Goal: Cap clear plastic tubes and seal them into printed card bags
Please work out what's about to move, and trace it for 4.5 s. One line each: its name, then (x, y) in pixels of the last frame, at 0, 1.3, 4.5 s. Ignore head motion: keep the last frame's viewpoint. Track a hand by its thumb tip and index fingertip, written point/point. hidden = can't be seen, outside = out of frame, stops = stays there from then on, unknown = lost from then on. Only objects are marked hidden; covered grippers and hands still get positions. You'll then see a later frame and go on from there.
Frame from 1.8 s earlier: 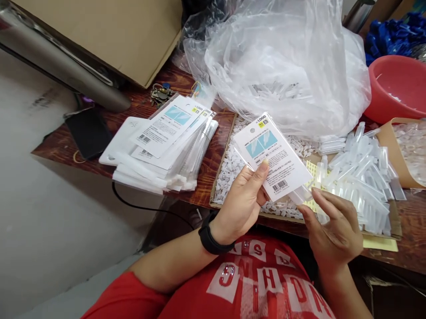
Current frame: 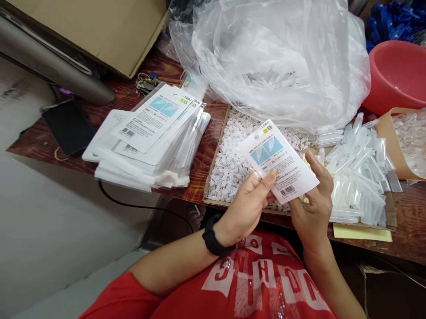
left hand: (282, 169)/(282, 175) (279, 183)/(285, 160) (265, 187)/(275, 163)
right hand: (286, 187)/(289, 171) (300, 200)/(297, 189) unknown

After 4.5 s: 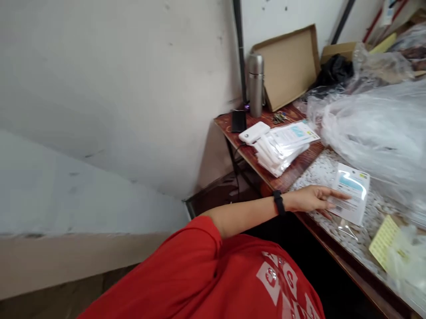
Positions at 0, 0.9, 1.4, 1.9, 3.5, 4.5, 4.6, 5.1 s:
printed card bag: (349, 193) (352, 195) (348, 224) (346, 222) (337, 215) (335, 211) stops
left hand: (337, 209)/(351, 198) (340, 216)/(355, 201) (337, 236)/(352, 234) (336, 233)/(351, 225) (329, 223)/(343, 220) (323, 230)/(339, 220) unknown

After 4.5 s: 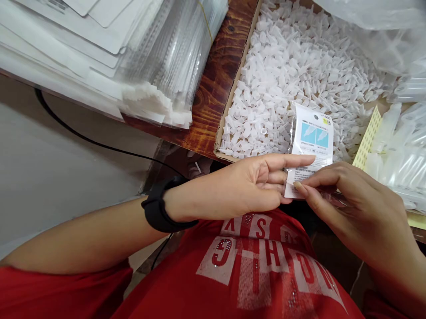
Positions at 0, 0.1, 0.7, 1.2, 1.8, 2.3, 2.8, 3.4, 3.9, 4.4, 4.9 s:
printed card bag: (311, 151) (311, 151) (310, 151) (310, 152) (310, 153) (312, 158) (318, 230) (349, 229) (330, 251) (324, 270) (323, 266)
right hand: (304, 188)/(305, 193) (302, 188)/(304, 192) (301, 187)/(303, 191) (301, 185)/(302, 190) (335, 224)/(348, 201) (345, 217)/(351, 232) (376, 292)/(369, 290) (399, 252)/(379, 233) (383, 257)/(369, 235) (383, 257)/(395, 263) (372, 249)/(383, 254)

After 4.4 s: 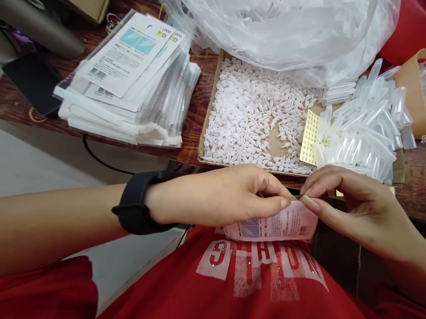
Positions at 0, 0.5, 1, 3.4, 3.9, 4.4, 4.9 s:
printed card bag: (270, 222) (269, 219) (284, 204) hidden hidden hidden hidden
right hand: (305, 204)/(309, 205) (300, 202)/(306, 203) (312, 197)/(321, 208) (323, 171)/(298, 164) (270, 131)/(256, 130) (277, 122)/(268, 124) (321, 135)/(317, 119)

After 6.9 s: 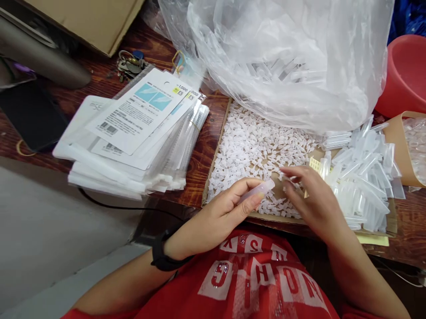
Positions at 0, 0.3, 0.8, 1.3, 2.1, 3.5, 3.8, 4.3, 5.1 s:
clear plastic tube: (258, 191) (273, 206) (266, 189) (280, 212) (288, 220) (325, 146) (315, 148) (294, 154) (278, 214)
clear plastic tube: hidden hidden hidden hidden hidden hidden hidden (309, 155) (298, 213)
small white nozzle tip: (282, 176) (289, 190) (285, 189) (298, 211) (309, 220) hidden hidden (304, 127) (289, 208)
left hand: (265, 194)/(272, 194) (276, 210)/(281, 209) (275, 189)/(283, 191) (281, 217)/(290, 206) (288, 229)/(295, 216) (325, 155)/(325, 146) (345, 150)/(344, 142) (324, 151)/(323, 157) (301, 224)/(300, 212)
right hand: (285, 185)/(279, 173) (298, 198)/(303, 176) (291, 200)/(290, 188) (303, 217)/(321, 196) (306, 224)/(323, 227) (299, 202)/(293, 196) (276, 195)/(260, 186) (281, 194)/(272, 185) (310, 207)/(303, 207)

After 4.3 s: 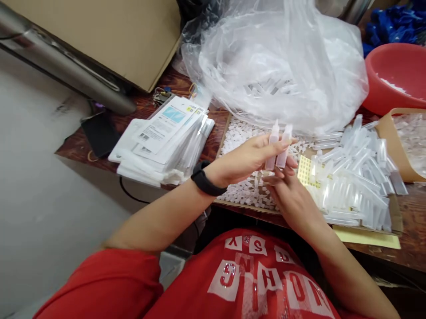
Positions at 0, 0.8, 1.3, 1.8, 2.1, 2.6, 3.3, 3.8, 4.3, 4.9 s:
clear plastic tube: (272, 147) (260, 199) (266, 209) (268, 210) (261, 184) (264, 179) (271, 203) (272, 204) (280, 215) (277, 226)
clear plastic tube: (284, 147) (275, 196) (282, 207) (278, 211) (273, 183) (274, 180) (283, 204) (284, 205) (287, 218) (280, 230)
small white nozzle tip: (276, 125) (269, 193) (276, 202) (278, 206) (267, 175) (267, 170) (279, 193) (281, 195) (295, 212) hidden
clear plastic cap: hidden hidden hidden hidden hidden hidden hidden hidden (313, 208) (292, 225)
left hand: (294, 142)/(297, 149) (276, 204)/(281, 198) (281, 215)/(279, 220) (276, 214)/(283, 209) (279, 185)/(281, 198) (285, 183)/(281, 195) (293, 207)/(285, 218) (293, 209)/(279, 222) (303, 229)/(283, 232) (294, 244)/(277, 235)
right hand: (270, 187)/(263, 180) (284, 190)/(278, 189) (294, 201)/(287, 203) (285, 206)/(278, 203) (275, 216)/(290, 183) (295, 209)/(305, 178) (390, 139)/(397, 137) (395, 137)/(398, 136) (325, 209)/(320, 197) (290, 234)/(290, 223)

